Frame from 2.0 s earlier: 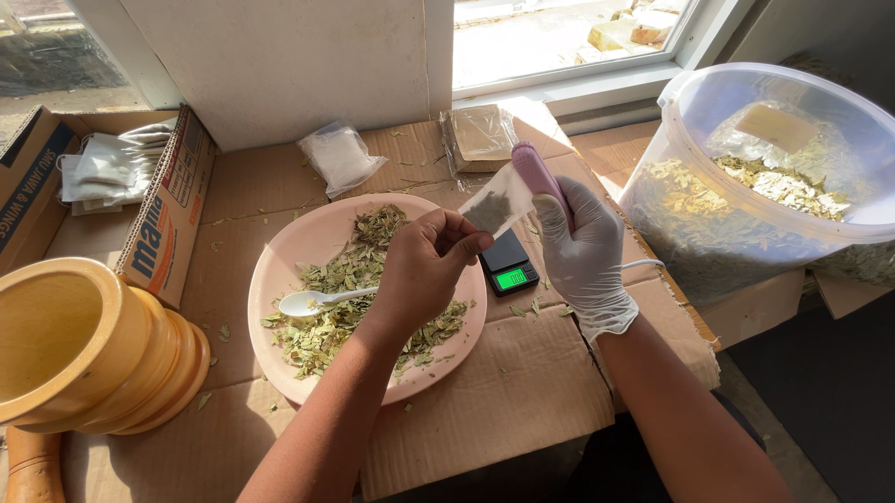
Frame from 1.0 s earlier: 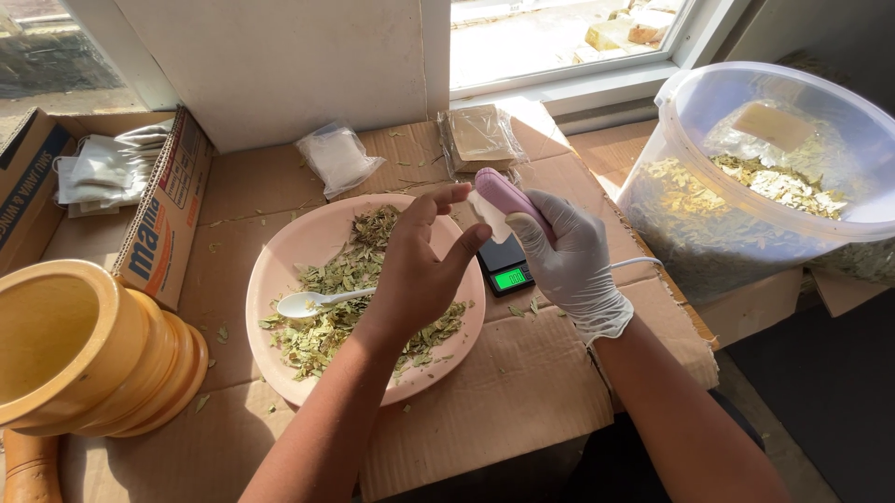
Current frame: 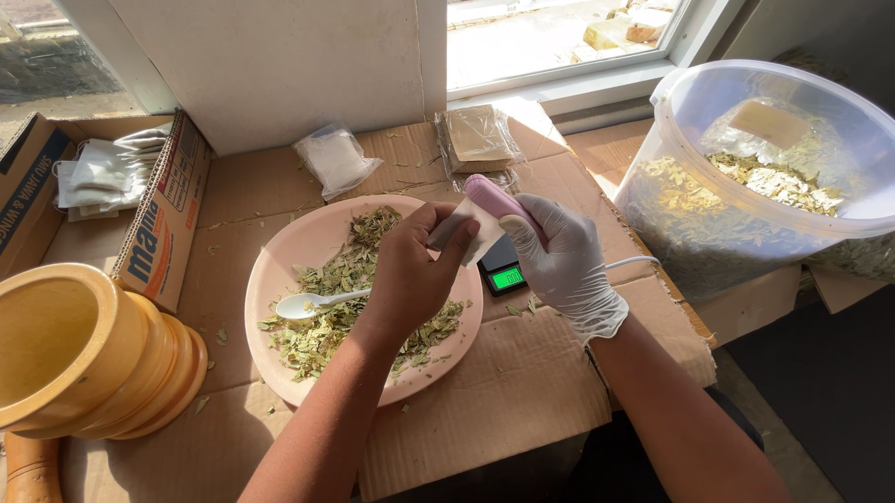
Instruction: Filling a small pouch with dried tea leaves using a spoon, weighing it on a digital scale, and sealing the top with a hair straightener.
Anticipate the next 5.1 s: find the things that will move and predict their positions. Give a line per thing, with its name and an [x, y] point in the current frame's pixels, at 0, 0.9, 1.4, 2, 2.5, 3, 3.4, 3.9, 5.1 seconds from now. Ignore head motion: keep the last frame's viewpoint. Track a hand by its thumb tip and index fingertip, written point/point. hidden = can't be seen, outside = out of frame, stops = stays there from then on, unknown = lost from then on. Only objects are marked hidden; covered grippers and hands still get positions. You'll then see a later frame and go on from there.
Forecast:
filled white tea pouch: [468, 231] [466, 228] [471, 226] [473, 224] [468, 220] [450, 212] [446, 204] [347, 188] [4, 138]
pink hair straightener: [503, 208] [504, 211] [511, 206] [514, 205] [519, 197] [542, 228] [568, 232] stops
left hand: [476, 225]/[470, 220] [476, 224]/[468, 217] [482, 230]/[474, 223] [484, 244]/[475, 225] [465, 222]/[453, 203] [441, 218]/[440, 213] [442, 215]/[444, 209] [354, 218]/[348, 172] [11, 164]/[4, 136]
right hand: [506, 216]/[505, 210] [506, 219]/[502, 212] [506, 216]/[513, 206] [512, 213]/[510, 210] [507, 204]/[516, 188] [496, 222]/[503, 177] [443, 237]/[439, 206] [362, 223]/[360, 182] [29, 158]/outside

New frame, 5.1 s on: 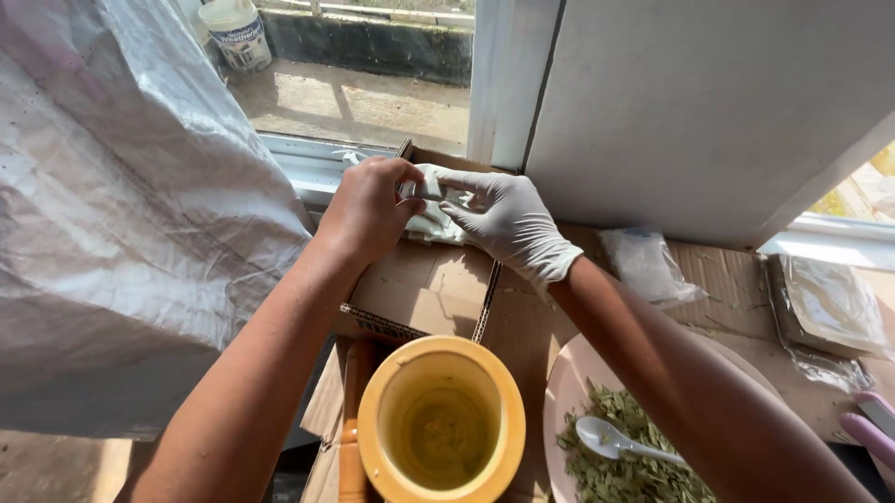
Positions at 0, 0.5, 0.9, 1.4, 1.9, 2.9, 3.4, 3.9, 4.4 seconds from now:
plastic pack of white pouches: [646, 264] [646, 264] [646, 264] [639, 257] [632, 250] [645, 267] [666, 293] [676, 305] [675, 301]
left hand: [416, 204]/[419, 179] [416, 220]/[419, 208] [448, 226]/[448, 208] [583, 275]/[574, 245] [681, 346]/[659, 308] [714, 338]/[682, 290] [715, 348]/[697, 320] [743, 364]/[705, 317] [739, 353]/[692, 324]
right hand: [439, 210]/[427, 172] [448, 208]/[444, 206] [458, 203]/[452, 192] [611, 256]/[592, 221] [698, 316]/[681, 282] [703, 298]/[708, 291] [742, 357]/[739, 351] [769, 372]/[753, 351] [746, 375]/[753, 358]

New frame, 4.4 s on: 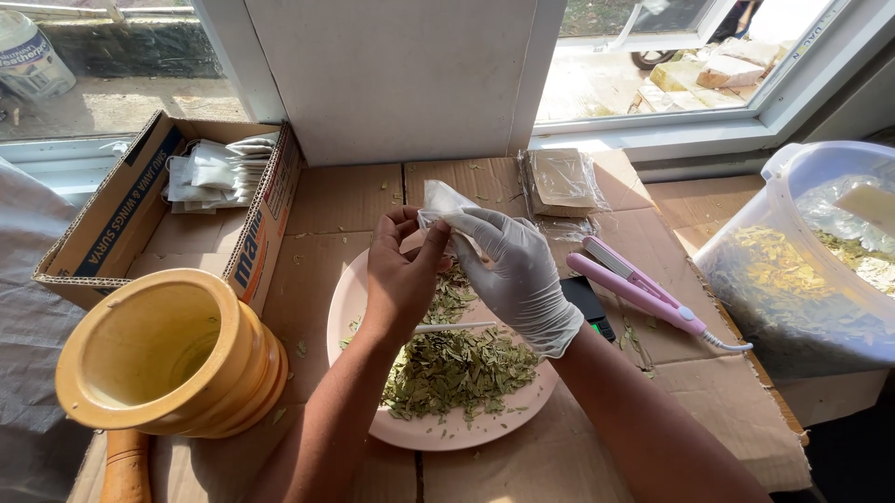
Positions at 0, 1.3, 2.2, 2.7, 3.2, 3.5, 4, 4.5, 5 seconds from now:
plastic pack of white pouches: [447, 208] [445, 203] [441, 207] [439, 198] [433, 199] [432, 205] [430, 216] [411, 190] [421, 162]
empty white tea pouch: hidden hidden hidden hidden hidden hidden [491, 198] [443, 197] [436, 183]
left hand: [442, 220]/[423, 212] [443, 231]/[426, 210] [449, 230]/[425, 199] [435, 233]/[422, 205] [446, 235]/[426, 206] [439, 234]/[418, 207] [427, 231]/[398, 191] [457, 229]/[426, 214] [434, 209]/[423, 187]
right hand: [452, 237]/[448, 220] [460, 229]/[447, 225] [459, 232]/[447, 223] [456, 237]/[449, 219] [455, 233]/[453, 223] [453, 240]/[448, 236] [533, 184]/[528, 174] [477, 214]/[465, 213] [463, 209]/[455, 209]

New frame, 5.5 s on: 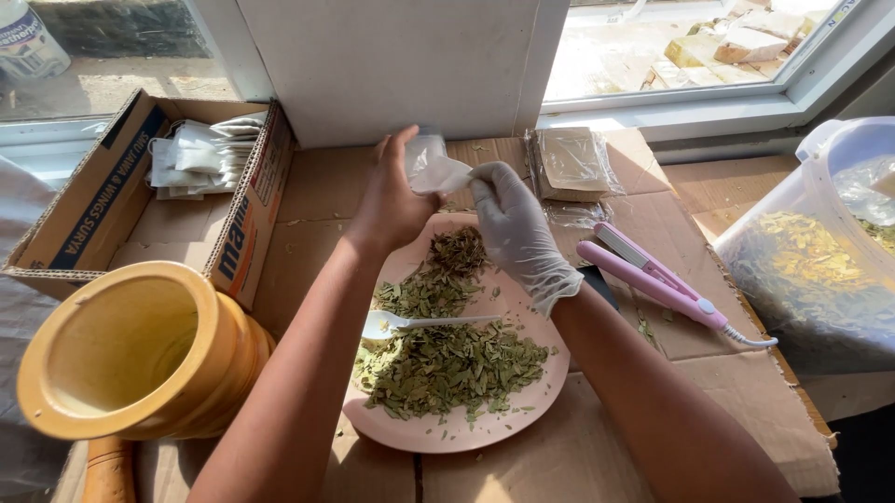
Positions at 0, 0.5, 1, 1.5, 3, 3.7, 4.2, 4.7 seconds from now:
empty white tea pouch: [439, 175] [412, 222] [394, 261] [400, 257] [374, 270] [385, 273] [393, 286] [415, 304]
white plastic spoon: [417, 323] [417, 323] [417, 323] [418, 340] [461, 264] [451, 281] [441, 300] [444, 331]
left hand: [446, 196]/[414, 128] [409, 238]/[397, 227] [391, 265]/[383, 257] [390, 264]/[391, 258] [386, 275]/[379, 273] [397, 279]/[396, 269] [415, 296]/[393, 231] [435, 311]/[440, 258]
right hand: [475, 185]/[468, 181] [454, 217]/[445, 210] [473, 295]/[462, 265] [482, 325]/[473, 314] [549, 239]/[540, 240] [509, 267]/[504, 259] [494, 287]/[487, 275] [465, 314]/[454, 298]

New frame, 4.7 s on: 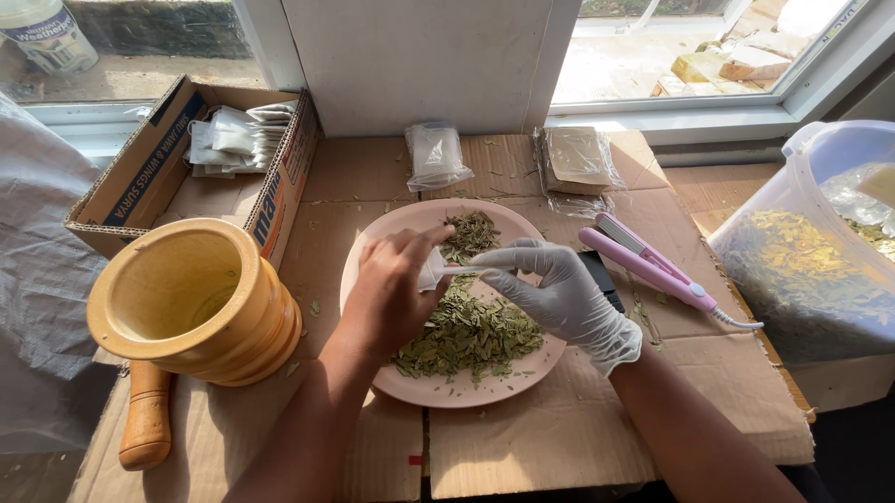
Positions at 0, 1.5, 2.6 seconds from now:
empty white tea pouch: [429, 270] [424, 263] [409, 251]
white plastic spoon: [460, 271] [476, 252] [495, 221]
left hand: [447, 277]/[453, 229] [446, 293]/[434, 234] [425, 268]/[422, 219]
right hand: [475, 272]/[466, 259] [519, 240]/[510, 230] [578, 199]/[562, 194]

